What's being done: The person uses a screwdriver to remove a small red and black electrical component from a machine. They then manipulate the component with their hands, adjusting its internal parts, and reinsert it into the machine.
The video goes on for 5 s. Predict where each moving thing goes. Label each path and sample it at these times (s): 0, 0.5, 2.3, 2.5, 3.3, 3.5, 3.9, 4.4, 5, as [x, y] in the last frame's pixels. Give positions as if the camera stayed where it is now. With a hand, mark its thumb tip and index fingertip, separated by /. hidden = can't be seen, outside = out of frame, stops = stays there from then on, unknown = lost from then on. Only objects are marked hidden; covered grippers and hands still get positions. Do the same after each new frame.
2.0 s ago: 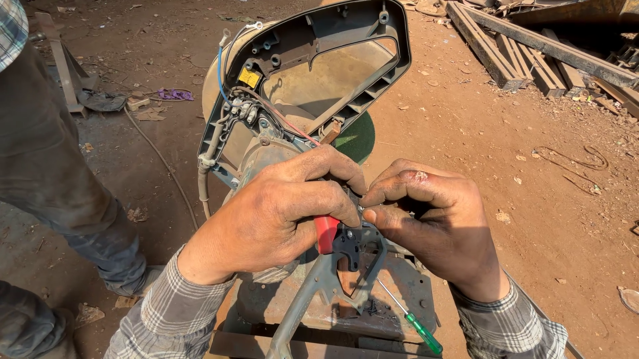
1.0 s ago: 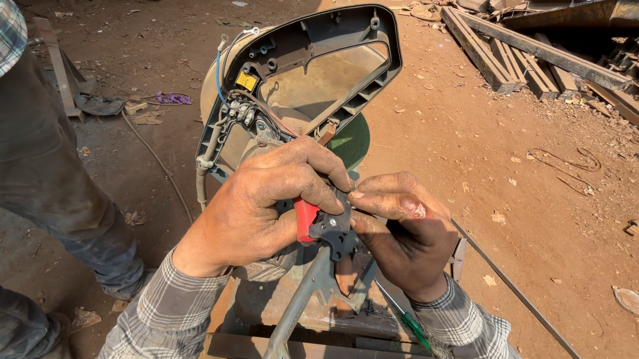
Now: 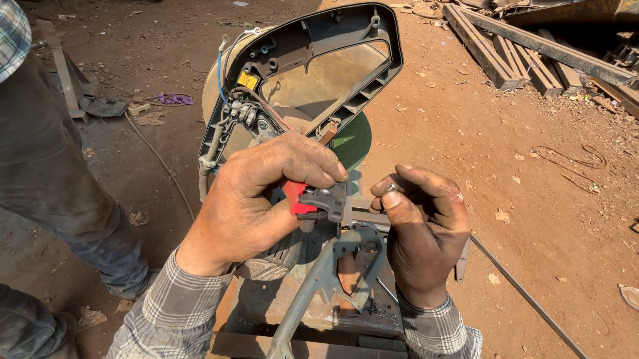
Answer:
red and black trigger switch: [316, 200] [291, 131] hidden hidden [314, 150] [316, 152] [318, 154] [322, 160] [323, 163]
green-handled screwdriver: [389, 293] hidden [400, 287] [411, 291] [450, 286] [447, 284] [439, 281] [429, 272] [410, 272]
small silver screw: [392, 187] [333, 153] hidden hidden [336, 158] [336, 160] hidden hidden hidden
left hand: [318, 198]/[315, 186] [310, 152]/[289, 137] [321, 221]/[313, 197] [318, 212]/[311, 188] [326, 155]/[318, 137] [323, 159]/[318, 138] [326, 163]/[318, 140] [327, 161]/[320, 147] [325, 160]/[321, 152]
right hand: [392, 194]/[395, 176] [334, 168]/[347, 168] [405, 298]/[412, 281] [422, 312]/[429, 303] [461, 318]/[475, 308] [458, 318]/[473, 307] [454, 317]/[469, 303] [442, 297]/[454, 297] [427, 286]/[414, 278]

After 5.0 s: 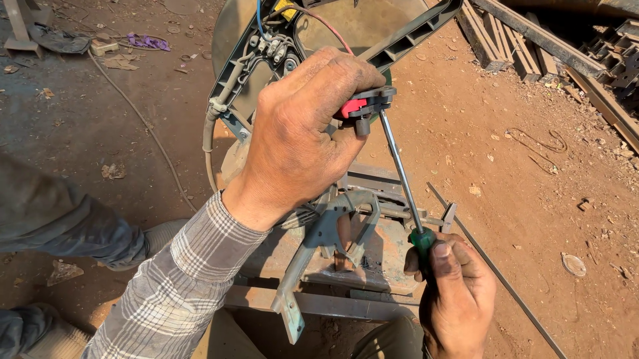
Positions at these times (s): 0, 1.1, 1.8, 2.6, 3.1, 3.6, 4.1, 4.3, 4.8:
red and black trigger switch: [365, 105] [364, 119] [358, 130] [362, 132] [358, 130] [354, 121] [355, 116] [351, 118] [358, 119]
green-handled screwdriver: [420, 233] [399, 243] [387, 246] [387, 245] [386, 244] [393, 249] [391, 246] [390, 246] [396, 258]
left hand: [364, 103]/[370, 89] [370, 117]/[386, 100] [384, 135]/[380, 109] [380, 135]/[385, 112] [372, 127]/[380, 110] [356, 126]/[380, 104] [353, 119]/[379, 104] [367, 124]/[373, 107] [381, 137]/[375, 113]
right hand: [438, 247]/[422, 240] [423, 245]/[396, 244] [396, 257]/[387, 253] [400, 255]/[381, 236] [409, 242]/[378, 237] [391, 261]/[396, 241] [388, 261]/[400, 244] [385, 264]/[403, 253] [406, 277]/[405, 269]

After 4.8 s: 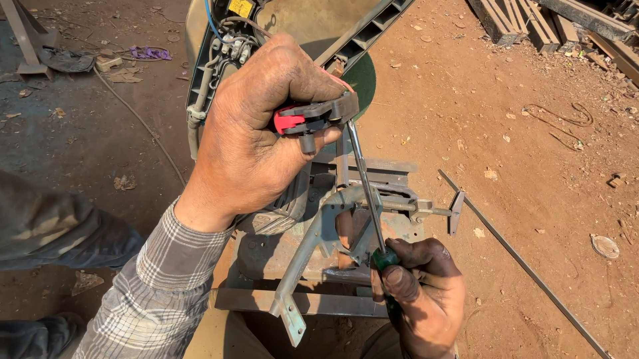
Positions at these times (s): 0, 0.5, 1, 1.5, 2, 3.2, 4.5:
red and black trigger switch: [313, 116] [320, 115] [332, 113] [328, 112] [329, 115] [331, 114] [339, 116]
green-handled screwdriver: [384, 254] [402, 263] [391, 252] [389, 252] [396, 235] [392, 237] [385, 254]
left hand: [341, 132]/[329, 108] [311, 122]/[338, 87] [318, 124]/[348, 82] [311, 122]/[344, 82] [310, 124]/[344, 83] [310, 123]/[342, 84] [311, 123]/[350, 92]
right hand: [394, 272]/[396, 264] [402, 279]/[416, 260] [393, 274]/[403, 257] [391, 272]/[400, 256] [403, 254]/[413, 237] [397, 251]/[392, 246] [393, 266]/[370, 253]

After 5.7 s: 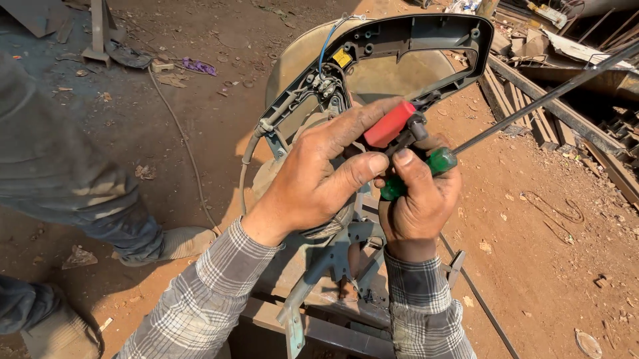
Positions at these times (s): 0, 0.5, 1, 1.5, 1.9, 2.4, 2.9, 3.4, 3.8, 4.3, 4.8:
red and black trigger switch: [398, 127] [370, 163] [395, 198] [400, 203] [407, 206] [397, 199] [396, 212] [391, 220] [389, 206] [397, 135] [386, 135]
green-handled screwdriver: [449, 156] [431, 178] [433, 217] [443, 223] [446, 228] [446, 229] [450, 236] [438, 213] [442, 221] [451, 171] [439, 171]
left hand: [381, 155]/[391, 104] [375, 186]/[401, 137] [386, 227]/[416, 164] [383, 219]/[402, 170] [389, 203]/[421, 172] [386, 209]/[431, 166] [392, 209]/[418, 175] [394, 215]/[427, 188] [397, 212]/[423, 166] [371, 157]/[382, 120] [365, 164]/[372, 117]
right hand: [403, 152]/[409, 136] [390, 173]/[397, 157] [382, 220]/[412, 180] [400, 225]/[415, 190] [402, 227]/[417, 196] [399, 226]/[411, 209] [406, 230]/[413, 214] [401, 221]/[396, 206] [402, 216]/[411, 194] [407, 160]/[408, 147] [401, 159]/[402, 149]

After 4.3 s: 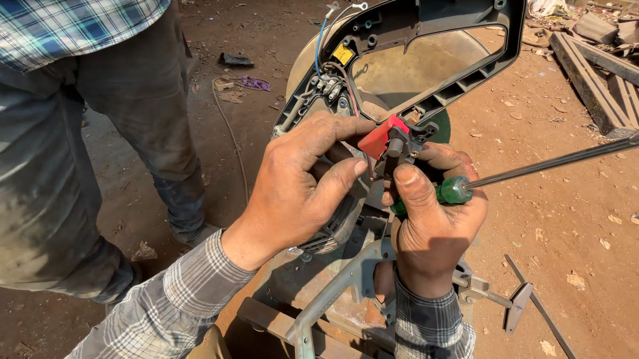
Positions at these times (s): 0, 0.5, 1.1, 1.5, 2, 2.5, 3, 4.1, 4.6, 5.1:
red and black trigger switch: [395, 143] [383, 142] [361, 163] [342, 157] [347, 133] [296, 153] [252, 181] [259, 183] [258, 177] [264, 178]
green-handled screwdriver: [463, 187] [447, 187] [409, 167] [306, 130] [250, 150] [55, 26] [209, 146] hidden hidden hidden
left hand: [362, 166]/[375, 125] [357, 174]/[363, 122] [367, 201]/[360, 119] [351, 199]/[345, 113] [228, 125]/[235, 106] [139, 73]/[134, 48] [226, 190]/[234, 168] [227, 198]/[229, 175] [223, 194]/[219, 174] [232, 187]/[223, 127]
right hand: [407, 172]/[415, 158] [400, 171]/[408, 160] [407, 166]/[400, 148] [335, 199]/[366, 122] [312, 163]/[349, 89] [283, 179]/[289, 120] [253, 191]/[246, 140] [263, 182]/[260, 149] [262, 179]/[263, 152] [264, 180]/[271, 157]

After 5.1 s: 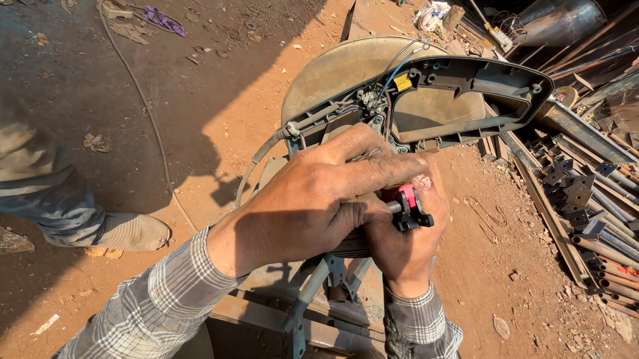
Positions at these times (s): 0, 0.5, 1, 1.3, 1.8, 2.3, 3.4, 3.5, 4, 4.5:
red and black trigger switch: [409, 205] [400, 208] [400, 199] [397, 199] [394, 200] [394, 202] [390, 198] [392, 199] [386, 200] [381, 198]
left hand: [384, 212]/[420, 162] [384, 218]/[412, 180] [383, 215]/[417, 166] [369, 218]/[414, 161] [360, 212]/[414, 162] [358, 210]/[403, 169] [364, 218]/[404, 156] [360, 216]/[401, 161] [353, 213]/[396, 167] [353, 210]/[387, 166]
right hand: [365, 194]/[384, 175] [359, 200]/[372, 181] [352, 194]/[372, 165] [351, 195]/[369, 171] [349, 196]/[369, 172] [344, 201]/[364, 176] [355, 204]/[362, 181] [352, 204]/[361, 180] [345, 201]/[361, 173] [348, 204]/[354, 169]

